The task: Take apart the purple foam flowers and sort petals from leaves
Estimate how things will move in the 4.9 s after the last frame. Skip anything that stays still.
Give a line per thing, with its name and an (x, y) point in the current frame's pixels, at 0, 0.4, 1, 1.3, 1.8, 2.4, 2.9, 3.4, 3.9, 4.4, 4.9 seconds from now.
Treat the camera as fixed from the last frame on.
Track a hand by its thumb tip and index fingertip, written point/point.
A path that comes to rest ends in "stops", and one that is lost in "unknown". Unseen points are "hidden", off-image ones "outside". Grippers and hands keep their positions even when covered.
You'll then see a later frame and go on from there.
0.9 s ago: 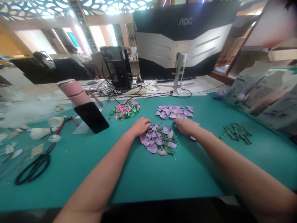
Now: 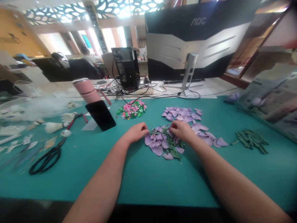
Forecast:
broad purple petal: (148, 141) (148, 141) (148, 141) (148, 141) (147, 141) (149, 132) (170, 124) (187, 123) hidden hidden hidden
small purple petal: (171, 133) (188, 117) hidden hidden hidden hidden hidden hidden hidden hidden hidden
small purple petal: hidden (171, 132) (171, 132) (172, 131) (171, 126) (178, 117) hidden hidden hidden hidden hidden
left hand: (148, 131)/(147, 132) (149, 134)/(147, 134) (148, 137)/(148, 135) (149, 136)/(147, 135) (147, 138)/(147, 136) (148, 131)/(148, 128) (154, 129)/(153, 124) (153, 136)/(152, 134) (154, 140)/(153, 137) (152, 136)/(152, 137) (152, 132)/(154, 132)
right hand: (172, 130)/(171, 130) (191, 119)/(188, 117) (178, 129)/(177, 130) (173, 131)/(174, 133) (173, 128)/(173, 127) (180, 119)/(178, 118) (172, 124)/(171, 123) (186, 120)/(185, 118) (178, 140)/(176, 137) (179, 141)/(177, 139) (178, 142)/(177, 141)

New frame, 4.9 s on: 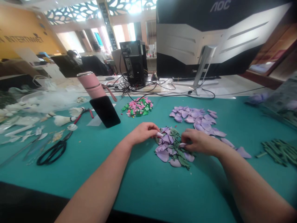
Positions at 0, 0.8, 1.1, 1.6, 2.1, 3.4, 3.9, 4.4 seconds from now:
curved purple petal: (182, 145) (176, 128) (194, 118) (189, 119) hidden hidden hidden hidden
small purple petal: (160, 134) (170, 132) hidden hidden hidden hidden hidden hidden
left hand: (158, 133)/(160, 133) (167, 133)/(168, 132) (160, 127)/(161, 124) (165, 129)/(161, 128) (165, 130)/(164, 127) (168, 129)/(168, 125) (169, 132)/(170, 126) (176, 125)/(173, 122)
right hand: (187, 147)/(186, 146) (174, 130)/(176, 131) (190, 118)/(195, 121) (192, 122)/(190, 121) (178, 132)/(173, 129) (204, 117)/(202, 114) (193, 120)/(190, 120) (179, 126)/(176, 121)

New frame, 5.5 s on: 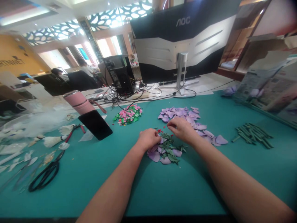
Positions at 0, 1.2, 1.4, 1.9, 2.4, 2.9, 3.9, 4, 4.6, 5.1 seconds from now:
rounded purple petal: hidden (158, 138) (158, 138) (158, 138) (158, 136) (156, 127) (192, 116) (192, 115) hidden hidden
left hand: (159, 139)/(157, 142) (156, 131)/(155, 133) (156, 132)/(156, 134) (160, 142)/(157, 135) (156, 138)/(159, 136) (159, 129)/(158, 131) (153, 138)/(151, 139) (154, 140)/(150, 140) (151, 143)/(152, 144) (156, 136)/(154, 135)
right hand: (169, 127)/(167, 128) (180, 121)/(181, 114) (179, 126)/(182, 113) (177, 120)/(178, 115) (165, 130)/(163, 127) (160, 130)/(159, 128) (192, 115)/(191, 113) (191, 114)/(190, 112) (179, 118)/(177, 119) (157, 137)/(155, 132)

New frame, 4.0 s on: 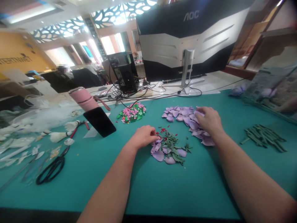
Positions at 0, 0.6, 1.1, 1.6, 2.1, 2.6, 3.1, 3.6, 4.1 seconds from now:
oval purple petal: (181, 152) (181, 152) (181, 152) (181, 152) (181, 152) (183, 156) (183, 153) (171, 130) (199, 112)
small purple petal: (158, 141) (159, 140) (162, 136) (194, 113) hidden hidden hidden hidden hidden
left hand: (158, 138)/(154, 139) (156, 141)/(156, 143) (161, 134)/(159, 133) (164, 135)/(164, 135) (188, 156)/(182, 151) (183, 156)/(180, 154) (185, 156)/(184, 156) (170, 129)/(167, 127) (164, 129)/(163, 131)
right hand: (197, 114)/(196, 111) (184, 117)/(182, 118) (162, 136)/(160, 131) (195, 114)/(192, 112) (190, 113)/(187, 111) (186, 114)/(183, 113) (184, 115)/(181, 114) (172, 131)/(172, 131) (199, 114)/(198, 113)

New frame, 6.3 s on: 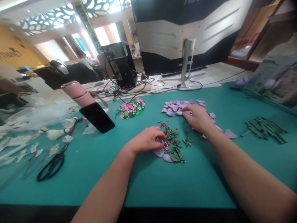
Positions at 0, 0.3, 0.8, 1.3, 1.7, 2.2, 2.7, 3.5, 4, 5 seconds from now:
small purple petal: hidden hidden hidden (163, 136) (162, 135) (172, 119) (192, 109) hidden hidden hidden
small purple petal: hidden hidden hidden hidden hidden hidden (153, 138) (155, 138) (164, 123) (179, 115)
left hand: (163, 144)/(166, 144) (164, 147)/(167, 145) (166, 145)/(166, 146) (165, 136)/(164, 138) (163, 133)/(163, 132) (158, 128)/(157, 128) (153, 134)/(154, 135) (159, 140)/(159, 137) (162, 127)/(160, 125) (153, 139)/(152, 140)
right hand: (184, 112)/(181, 112) (182, 112)/(180, 112) (181, 113)/(178, 113) (171, 124)/(168, 125) (167, 133)/(164, 133) (177, 121)/(176, 121) (191, 110)/(191, 109) (181, 114)/(179, 115) (167, 124)/(169, 124) (179, 116)/(178, 118)

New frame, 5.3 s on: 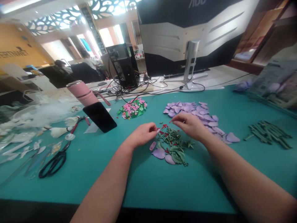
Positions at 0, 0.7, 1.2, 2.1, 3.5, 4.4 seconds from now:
large purple petal: (159, 153) (159, 153) (159, 153) (159, 153) (159, 153) (160, 137)
small purple petal: (158, 131) (172, 121) (185, 121) hidden hidden hidden
small pinkish purple petal: (153, 146) (153, 146) (154, 145) (166, 127) (183, 122) hidden
left hand: (159, 133)/(157, 135) (156, 134)/(154, 135) (153, 148)/(149, 148) (163, 133)/(163, 133) (157, 138)/(156, 137) (159, 136)/(157, 137)
right hand: (174, 123)/(172, 123) (173, 122)/(175, 123) (185, 115)/(185, 115) (171, 126)/(172, 127) (184, 125)/(182, 126) (165, 136)/(165, 137)

